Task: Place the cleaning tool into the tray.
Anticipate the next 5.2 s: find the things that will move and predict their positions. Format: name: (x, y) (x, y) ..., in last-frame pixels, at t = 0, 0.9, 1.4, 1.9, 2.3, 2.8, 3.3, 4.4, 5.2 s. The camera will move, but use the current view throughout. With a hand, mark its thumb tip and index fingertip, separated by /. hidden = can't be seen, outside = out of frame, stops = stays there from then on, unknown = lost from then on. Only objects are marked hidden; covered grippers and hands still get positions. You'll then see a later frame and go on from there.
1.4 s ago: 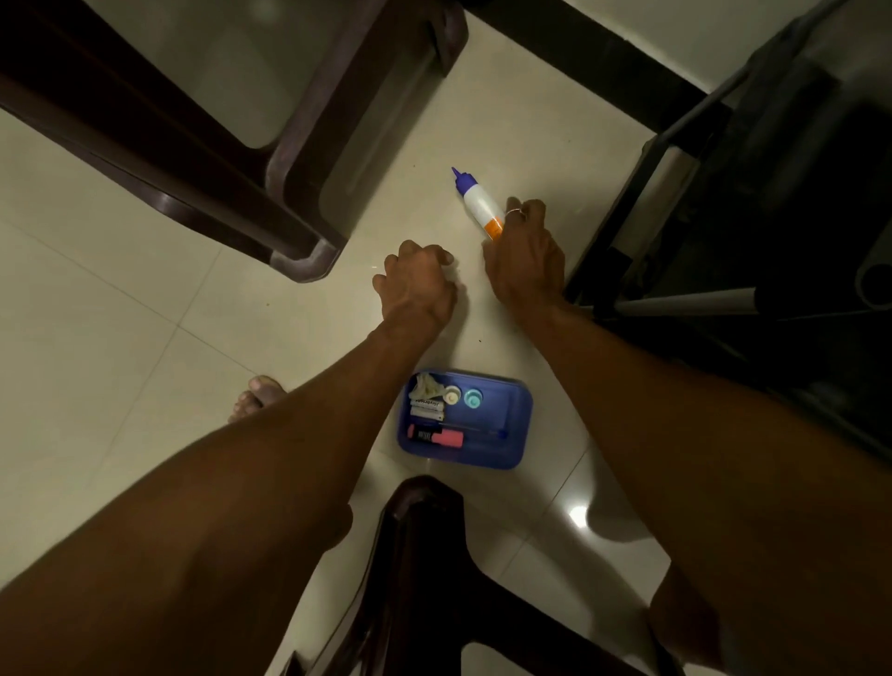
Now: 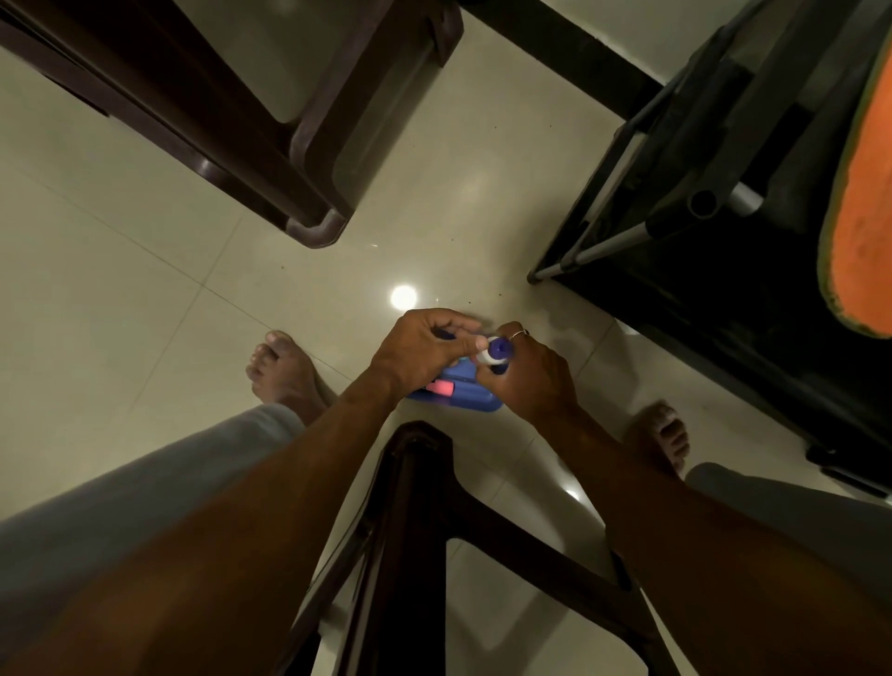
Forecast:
white glue bottle with blue cap: (495, 353) (493, 352) (492, 348) (492, 348) (491, 332) (483, 277) (506, 76) hidden hidden
blue plastic tray: (461, 383) (457, 368) (456, 368) (454, 365) (453, 357) (437, 315) (410, 229) hidden hidden
left hand: (477, 341)/(476, 326) (422, 369)/(411, 344) (408, 353)/(396, 343) (400, 347)/(393, 338) (392, 346)/(388, 335) (349, 307)/(345, 283) (185, 209)/(231, 198) unknown
right hand: (478, 370)/(497, 349) (480, 370)/(498, 342) (493, 378)/(513, 345) (508, 363)/(518, 360) (509, 352)/(519, 344) (514, 309)/(523, 298) (587, 173)/(598, 154) unknown

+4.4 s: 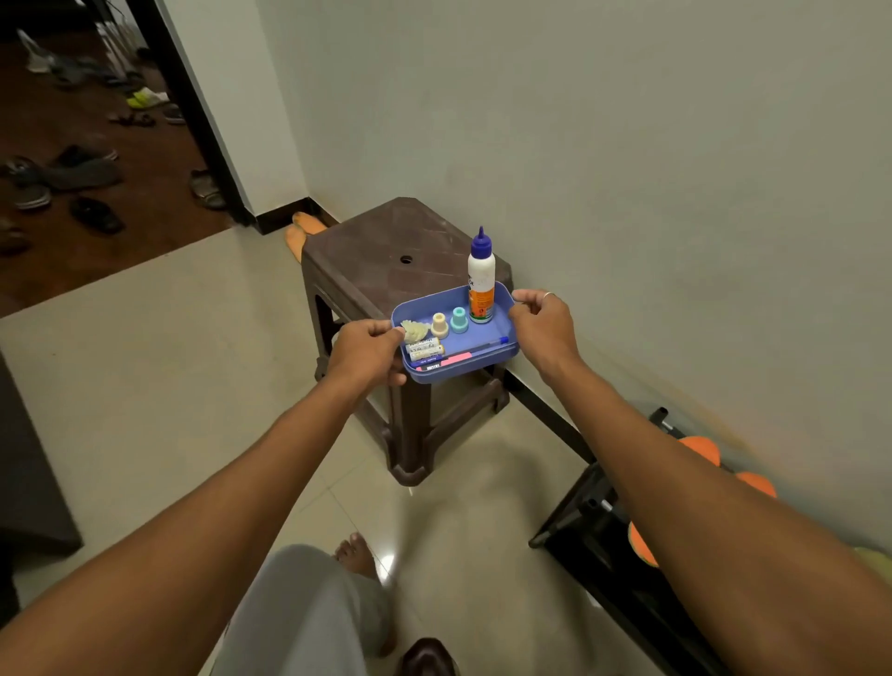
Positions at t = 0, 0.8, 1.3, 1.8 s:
white glue bottle with blue cap: (481, 279) (439, 246) (428, 245) (426, 244)
blue plastic tray: (456, 333) (426, 293) (416, 290) (417, 287)
left hand: (402, 323)/(399, 330) (384, 293)/(383, 298) (377, 288)/(379, 293) (379, 286)/(357, 288)
right hand: (517, 305)/(509, 297) (475, 268)/(465, 262) (464, 264)/(459, 259) (479, 270)/(469, 268)

